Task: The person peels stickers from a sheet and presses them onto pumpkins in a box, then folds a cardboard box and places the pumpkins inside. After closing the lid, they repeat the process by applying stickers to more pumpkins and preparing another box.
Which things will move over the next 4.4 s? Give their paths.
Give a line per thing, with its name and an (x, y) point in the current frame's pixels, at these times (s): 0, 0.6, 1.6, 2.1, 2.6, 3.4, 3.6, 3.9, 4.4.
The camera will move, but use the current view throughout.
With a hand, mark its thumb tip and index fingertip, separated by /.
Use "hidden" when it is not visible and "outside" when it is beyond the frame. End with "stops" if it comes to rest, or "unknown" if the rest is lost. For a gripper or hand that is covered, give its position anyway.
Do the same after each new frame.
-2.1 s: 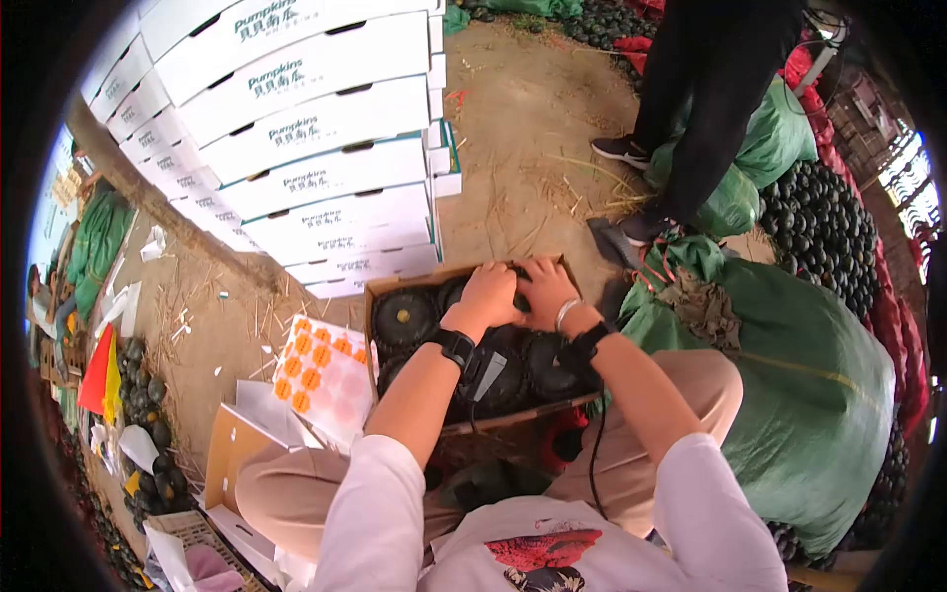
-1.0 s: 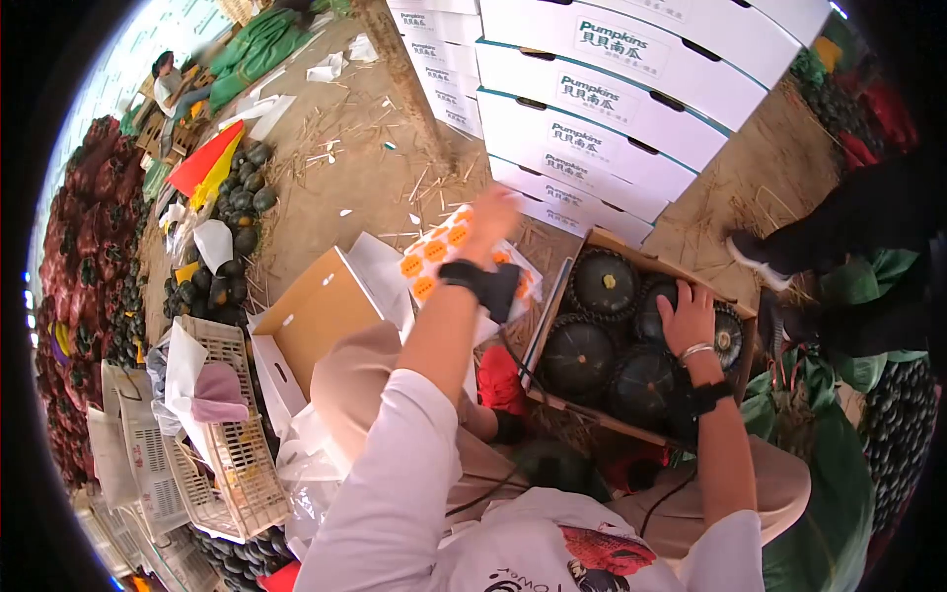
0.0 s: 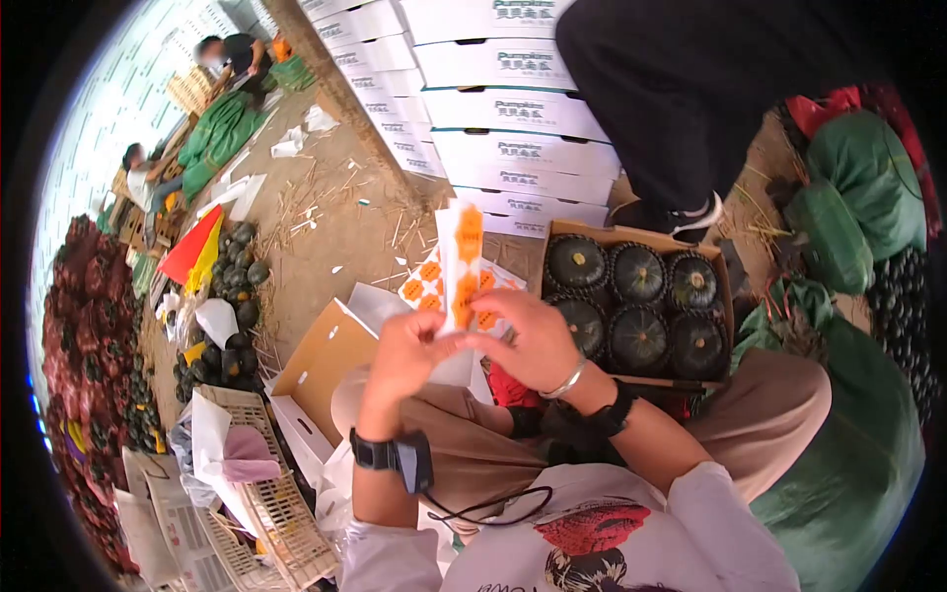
white backing sheet with orange stickers: (462, 266) (516, 417) (531, 380) (541, 375) (465, 361) (479, 350) (492, 368) (494, 360) (525, 391)
orange star-shaped sticker: hidden hidden (648, 312) (626, 299) (604, 263) (575, 253) (568, 255) (574, 251) (583, 256)
left hand: (456, 338)/(448, 335) (508, 391)/(509, 379) (521, 370)/(530, 343) (513, 345)/(504, 331) (425, 334)/(428, 327) (457, 316)/(457, 314) (475, 342)/(477, 330) (487, 348)/(497, 312) (523, 371)/(545, 329)
right hand: (481, 335)/(482, 311) (528, 385)/(523, 372) (662, 317)/(659, 318) (640, 312)/(637, 307) (621, 267)/(622, 263) (575, 271)/(579, 265) (564, 275)/(565, 246) (562, 280)/(553, 252) (569, 328)/(567, 323)

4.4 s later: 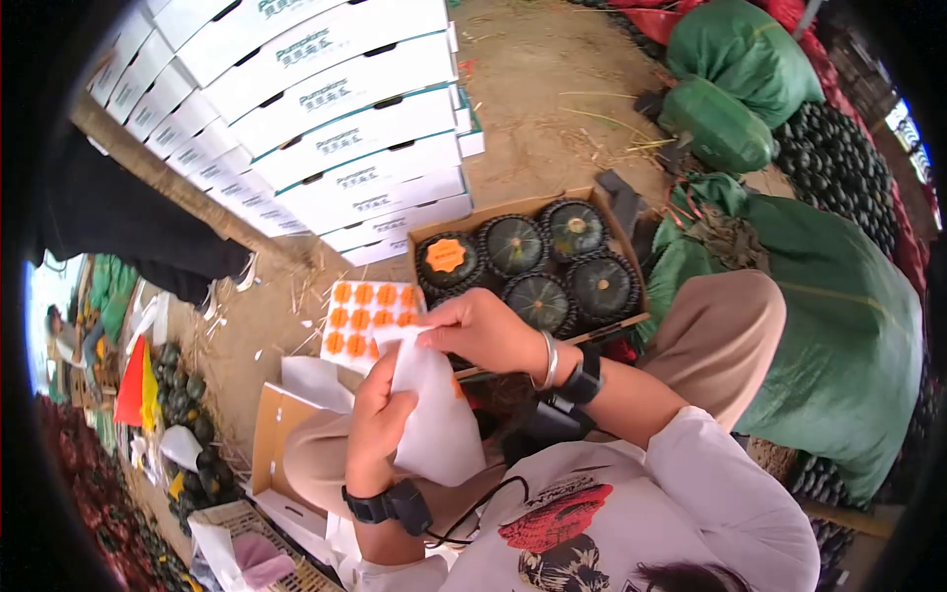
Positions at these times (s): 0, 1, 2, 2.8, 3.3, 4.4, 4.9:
white backing sheet with orange stickers: (434, 407) (382, 344) (459, 371) (439, 343) (416, 344) (455, 361) (471, 361)
orange star-shaped sticker: hidden hidden (588, 202) (571, 220) stops
left hand: (409, 394)/(413, 346) (375, 356)/(377, 336) (411, 378)/(414, 324) (420, 365)/(415, 328) (402, 363)/(393, 326) (431, 381)/(430, 346) (434, 409)/(420, 345)
right hand: (424, 339)/(424, 334) (501, 263)/(488, 235) (586, 214)/(592, 214) (562, 251)/(559, 210) (573, 281)/(562, 264) (600, 297)/(597, 280) (548, 345)/(528, 327)

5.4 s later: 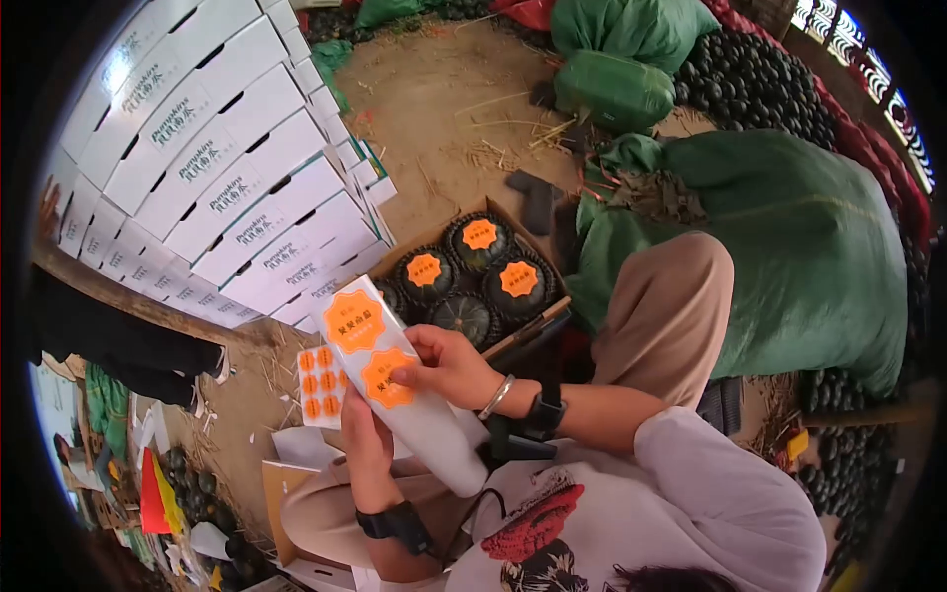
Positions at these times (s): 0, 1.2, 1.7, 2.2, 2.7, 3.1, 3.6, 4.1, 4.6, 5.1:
white backing sheet with orange stickers: (402, 385) (423, 422) (417, 412) (355, 407) (358, 403) (358, 404) (355, 401) (401, 380) (396, 415) (322, 420)
orange star-shaped sticker: (354, 320) (381, 355) (397, 338) (453, 318) (448, 311) (457, 315) stops
orange star-shaped sticker: (391, 377) (395, 408) (394, 407) (333, 408) (333, 406) (333, 407) (329, 400) (375, 370) (379, 360) (382, 353)
left hand: (359, 391)/(357, 362) (364, 395)/(366, 379) (364, 396)/(363, 386) (304, 404)/(309, 402) (306, 403)/(310, 400) (307, 403)/(312, 404) (301, 397)/(300, 391) (346, 384)/(359, 386) (369, 398)/(366, 407) (290, 428)/(288, 419)
right hand: (398, 373)/(392, 352) (382, 384)/(374, 362) (412, 338)/(413, 333) (458, 341)/(457, 338) (457, 317)/(455, 313) (462, 336)/(455, 330) (461, 344)/(432, 326) (396, 362)/(393, 323) (386, 406)/(379, 388) (394, 360)/(398, 360)

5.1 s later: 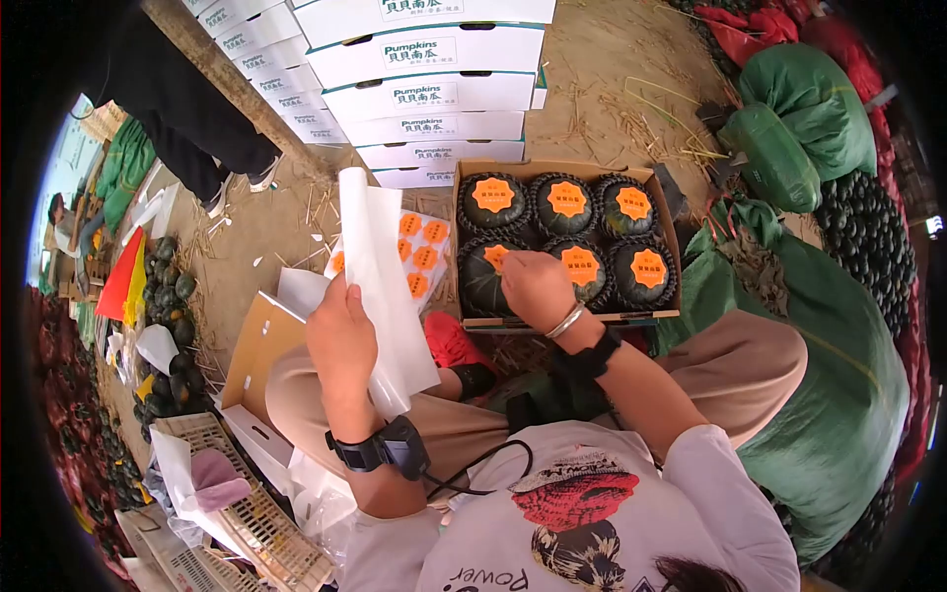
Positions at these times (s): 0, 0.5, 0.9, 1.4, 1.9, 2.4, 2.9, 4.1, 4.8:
white backing sheet with orange stickers: (382, 293) (393, 282) (391, 280) (430, 253) (262, 388) (345, 523) (336, 503) hidden hidden
printed pumpkin box lid: (259, 355) (259, 355) (259, 355) (259, 355) (259, 355) (259, 355) (259, 355) (113, 254) (525, 157)
left hand: (352, 289)/(351, 275) (359, 283)/(359, 276) (366, 280)/(366, 283) (402, 260)/(394, 253) (245, 445)/(243, 438) (327, 552)/(328, 550) (342, 550)/(335, 541) (63, 395)/(64, 380) (338, 139)/(355, 144)
right hand: (509, 274)/(514, 276) (489, 295)/(469, 268) (593, 242)/(590, 238) (620, 238)/(619, 191) (636, 252)/(631, 237) (633, 240)/(634, 214) (619, 281)/(623, 238) (654, 224)/(651, 173) (713, 192)/(677, 184)

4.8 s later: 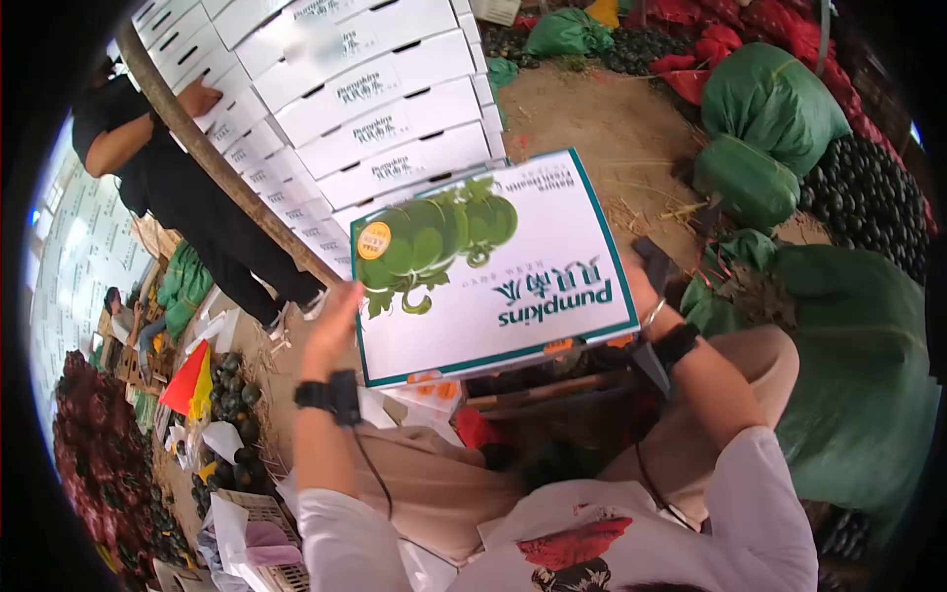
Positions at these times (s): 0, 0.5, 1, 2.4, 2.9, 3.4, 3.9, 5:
printed pumpkin box lid: (493, 269) (353, 229) (420, 260) (556, 316) (557, 310) (553, 317) (552, 318) (544, 319)
left hand: (353, 279)/(368, 280) (340, 303)/(302, 228) (342, 295)/(303, 276) (480, 318)/(455, 305) (472, 315)/(452, 306) (475, 317)/(455, 309) (479, 325)/(449, 311) (481, 316)/(456, 306)
right hand: (610, 247)/(584, 253) (584, 223)/(604, 159) (555, 238)/(531, 246) (630, 295)/(628, 302) (631, 286)/(623, 293) (626, 281)/(617, 279) (622, 265)/(624, 256) (618, 277)/(633, 292)

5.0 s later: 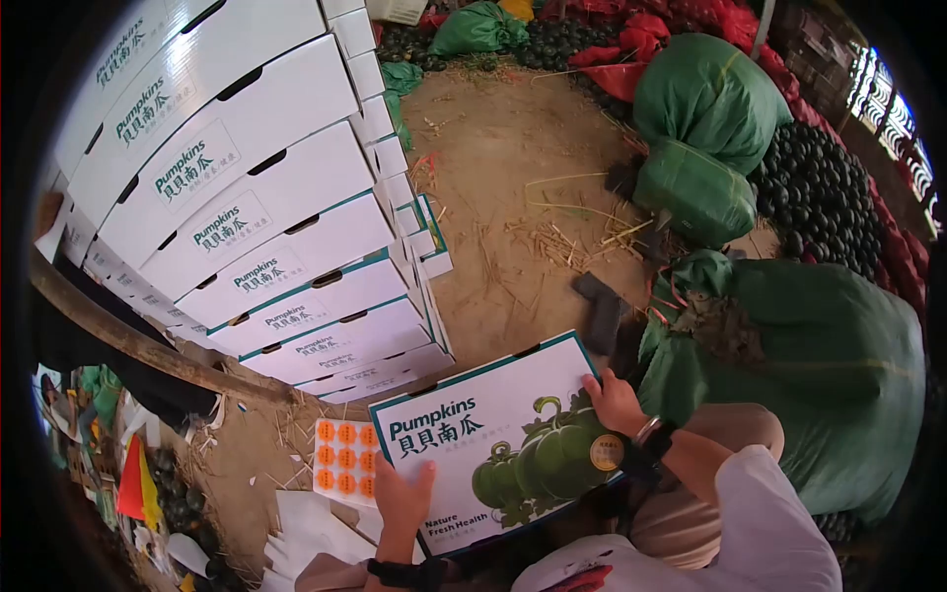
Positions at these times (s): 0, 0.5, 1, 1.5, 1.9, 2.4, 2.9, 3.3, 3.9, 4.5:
stack of orange sticker sheets: (345, 460) (345, 460) (345, 460) (345, 460) (345, 460) (345, 460) (345, 460) (350, 472) (349, 462) (182, 562)
left hand: (425, 466)/(391, 452) (416, 456)/(388, 448) (407, 473)/(422, 463) (395, 486)/(425, 478) (398, 483)/(432, 476) outside/(236, 566) (351, 496)/(349, 506) (349, 487)/(344, 500) (346, 469)/(349, 462) (202, 590)/(191, 571)
right hand: (586, 378)/(602, 385) (584, 382)/(602, 381) (618, 410)/(592, 417) (632, 430)/(595, 439) (619, 439)/(591, 439) (611, 428)/(615, 408) (514, 478)/(508, 454) (508, 478)/(506, 452) (511, 476)/(507, 451) (453, 522)/(439, 495)

